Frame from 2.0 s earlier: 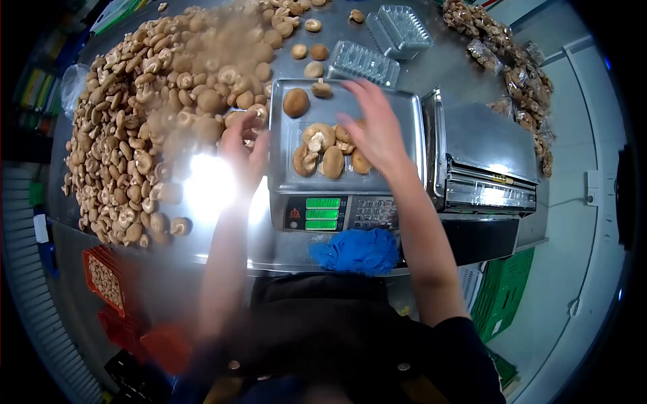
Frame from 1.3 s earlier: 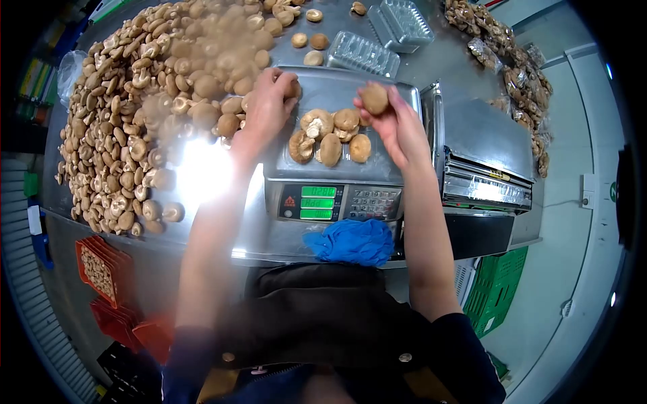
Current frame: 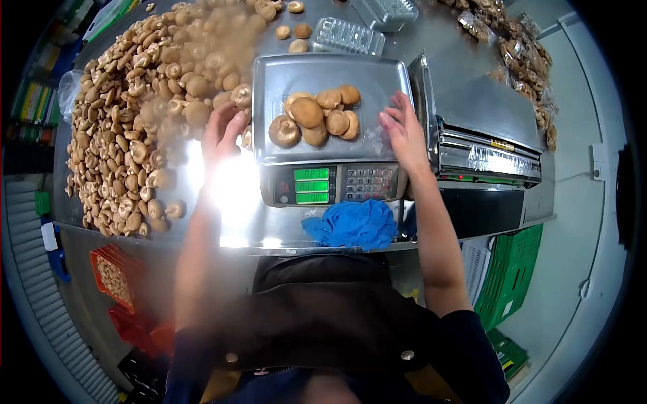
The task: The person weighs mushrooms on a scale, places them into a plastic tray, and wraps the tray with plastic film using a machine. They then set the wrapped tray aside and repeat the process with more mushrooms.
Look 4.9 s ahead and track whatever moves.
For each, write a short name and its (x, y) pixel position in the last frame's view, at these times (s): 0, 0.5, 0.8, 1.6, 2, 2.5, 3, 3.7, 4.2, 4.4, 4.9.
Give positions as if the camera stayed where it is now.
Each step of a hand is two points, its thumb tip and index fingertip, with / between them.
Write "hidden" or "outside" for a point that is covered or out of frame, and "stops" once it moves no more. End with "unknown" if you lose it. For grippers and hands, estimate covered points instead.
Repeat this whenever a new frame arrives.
clear plastic tray of mushrooms: (314, 117) (330, 121) (416, 112) (517, 118) (517, 118) (516, 119) (505, 202) (432, 263) (504, 297) (480, 294) (582, 87)
round brown mushroom: (306, 111) (315, 119) (398, 108) (516, 110) (516, 110) (516, 113) (507, 206) (426, 262) hidden hidden hidden
small brown mushroom: (348, 95) (356, 103) (440, 92) (528, 112) (528, 112) (528, 114) (521, 193) (456, 248) hidden hidden hidden
sheet of clear plastic film: hidden hidden hidden (516, 165) (515, 162) (506, 115) (501, 200) (432, 263) (506, 295) (479, 292) (578, 83)
left hand: (241, 112)/(237, 99) (301, 126)/(281, 110) (386, 117)/(352, 90) (483, 144)/(490, 116) (478, 165)/(480, 160) (492, 101)/(480, 92) (480, 186)/(473, 187) (400, 259)/(402, 266) (510, 280)/(504, 267) (489, 270)/(484, 266) (410, 238)/(413, 235)
right hand: (379, 116)/(398, 94) (342, 135)/(366, 94) (429, 132)/(449, 84) (539, 157)/(542, 134) (539, 180)/(537, 175) (527, 113)/(525, 111) (519, 199)/(516, 198) (447, 256)/(447, 259) (462, 271)/(455, 268) (524, 267)/(516, 250) (584, 120)/(571, 104)

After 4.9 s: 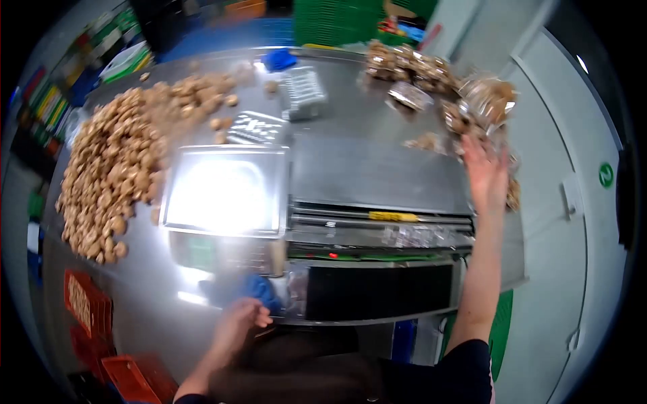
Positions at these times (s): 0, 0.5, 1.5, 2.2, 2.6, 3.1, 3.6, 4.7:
clear plastic tray of mushrooms: hidden (231, 127) (225, 127) (133, 262) (143, 249) (141, 201) (133, 203) (194, 195)
pale misshapen mushroom: hidden hidden hidden hidden hidden (182, 192) (178, 207) (255, 220)
left hand: (250, 305)/(258, 304) (156, 255)/(154, 240) (136, 215)/(131, 199) (118, 268)/(121, 263) (129, 260)/(134, 258) (128, 203)/(130, 200) (116, 222)/(117, 217) (158, 217)/(157, 201)
right hand: (505, 147)/(484, 136) (253, 135)/(258, 128) (251, 144)/(250, 111) (141, 238)/(141, 258) (160, 247)/(164, 247) (158, 193)/(158, 188) (148, 207)/(148, 200) (215, 225)/(225, 195)

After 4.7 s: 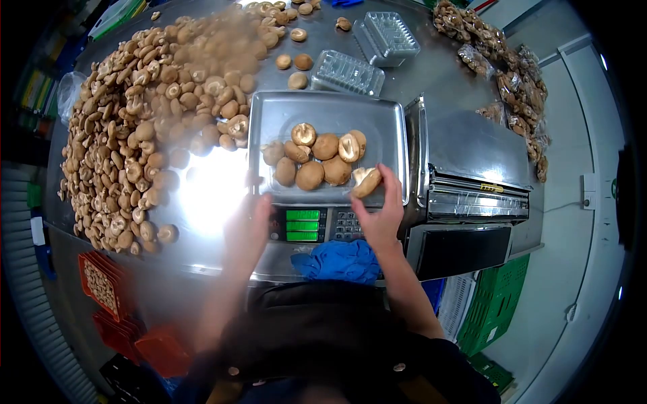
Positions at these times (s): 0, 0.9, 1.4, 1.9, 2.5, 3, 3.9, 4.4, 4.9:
clear plastic tray of mushrooms: (314, 162) (313, 159) (314, 159) (314, 159) (314, 159) (314, 159) (472, 159) (500, 160) (502, 161)
pale misshapen mushroom: (366, 182) (284, 228) (240, 252) stops
small tan mushroom: hidden hidden (174, 160) (175, 160) (242, 156) (312, 156) (475, 154) (503, 155) (504, 155)
left hand: (267, 200)/(256, 174) (286, 149)/(268, 126) (210, 162)/(198, 148) (202, 165)/(187, 151) (244, 149)/(230, 128) (253, 162)/(244, 140) (438, 170)/(433, 138) (472, 168)/(472, 148) (464, 211)/(468, 207)
right hand: (352, 200)/(376, 166) (353, 140)/(355, 125) (354, 149)/(361, 120) (381, 145)/(375, 134) (380, 160)/(374, 152) (375, 155)/(380, 142) (496, 172)/(503, 143) (518, 174)/(523, 152) (527, 219)/(525, 213)

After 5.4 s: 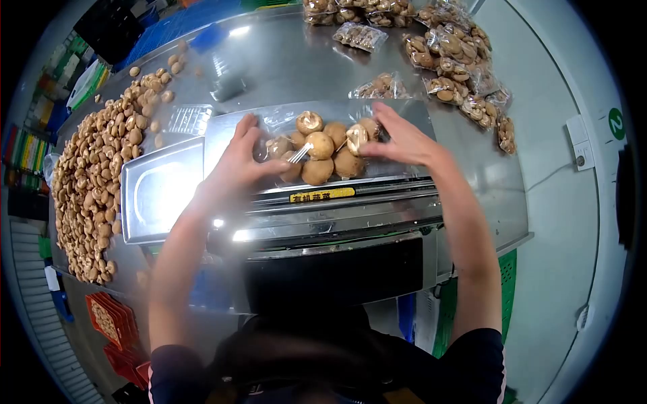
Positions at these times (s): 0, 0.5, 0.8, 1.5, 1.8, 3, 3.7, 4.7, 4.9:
clear plastic tray of mushrooms: (318, 150) (324, 277) (308, 296) (290, 387) (253, 388) hidden hidden hidden hidden
clear plastic tray of mushrooms: hidden hidden hidden hidden hidden (138, 145) (171, 127) (105, 281) (116, 273)
small tan mushroom: (319, 144) (321, 288) (303, 301) hidden hidden hidden hidden hidden hidden
large open-cap mushroom: hidden hidden hidden hidden hidden (89, 232) (87, 255) hidden hidden
sheet of clear plastic film: (318, 148) (325, 271) (313, 294) (294, 386) (263, 383) hidden hidden hidden hidden
left hand: (284, 165)/(264, 135) (277, 286)/(265, 275) (237, 275)/(248, 284) (274, 356)/(283, 335) outside/(272, 389) (96, 236)/(83, 230) (84, 261)/(86, 246) (102, 282)/(104, 274) (112, 283)/(115, 284)
right hand: (360, 149)/(373, 115) (373, 286)/(382, 267) (379, 267)/(378, 281) (272, 361)/(263, 356) (303, 332)/(297, 314) (142, 153)/(143, 135) (180, 138)/(174, 107) (90, 262)/(107, 281) (110, 252)/(124, 267)

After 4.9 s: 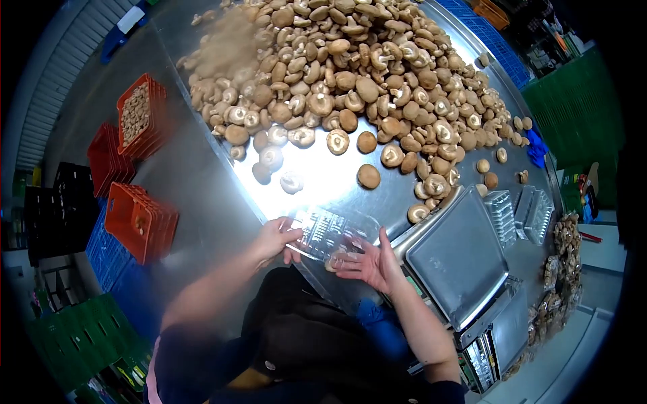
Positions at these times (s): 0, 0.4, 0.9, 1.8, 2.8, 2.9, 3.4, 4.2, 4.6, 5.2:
clear plastic tray of mushrooms: (332, 238) (341, 172) (361, 123) (463, 263) (469, 274) (470, 274) (472, 282) (472, 282) (463, 269) (457, 262)
left hand: (302, 233)/(302, 236) (316, 168)/(320, 168) (337, 116)/(336, 106) (438, 261)/(443, 245) (459, 294)/(486, 266) (460, 295)/(487, 267) (461, 273)/(469, 252) (440, 280)/(444, 278) (355, 221)/(359, 208) (430, 234)/(437, 223)
right hand: (373, 230)/(343, 240) (373, 185)/(373, 178) (385, 143)/(382, 133) (468, 293)/(481, 279) (480, 277)/(488, 264) (480, 278)/(488, 264) (491, 276)/(498, 265) (448, 317)/(469, 302) (453, 304)/(480, 291) (488, 285)/(496, 277)

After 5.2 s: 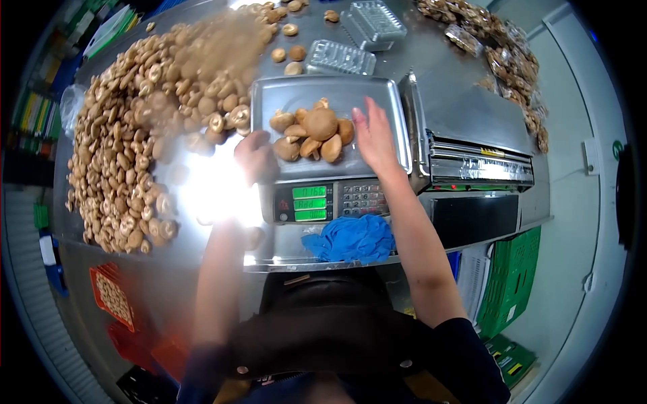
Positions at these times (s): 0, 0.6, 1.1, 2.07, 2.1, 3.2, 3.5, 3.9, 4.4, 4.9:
clear plastic tray of mushrooms: (311, 134) (451, 120) (500, 125) (501, 131) (503, 138) (436, 272) (496, 299) (471, 279) (558, 34) hidden
large brown mushroom: (320, 123) (461, 110) (506, 119) (505, 129) (509, 142) (441, 269) (508, 303) (489, 285) hidden hidden
sheet of clear plastic film: hidden hidden (499, 172) (497, 130) (499, 137) (432, 272) (490, 302) (467, 278) (557, 34) hidden
left hand: (263, 148)/(264, 134) (418, 126)/(409, 113) (471, 132)/(475, 116) (486, 131)/(473, 115) (486, 135)/(475, 123) (424, 257)/(425, 266) (502, 277)/(498, 253) (463, 253)/(488, 265) (254, 252)/(246, 226) (193, 151)/(183, 126)
right hand: (347, 114)/(358, 98) (483, 113)/(481, 103) (526, 141)/(526, 126) (520, 126)/(518, 130) (526, 130)/(523, 137) (442, 259)/(440, 263) (468, 283)/(459, 284) (492, 263)/(478, 252) (528, 110)/(514, 96) (324, 60)/(324, 44)

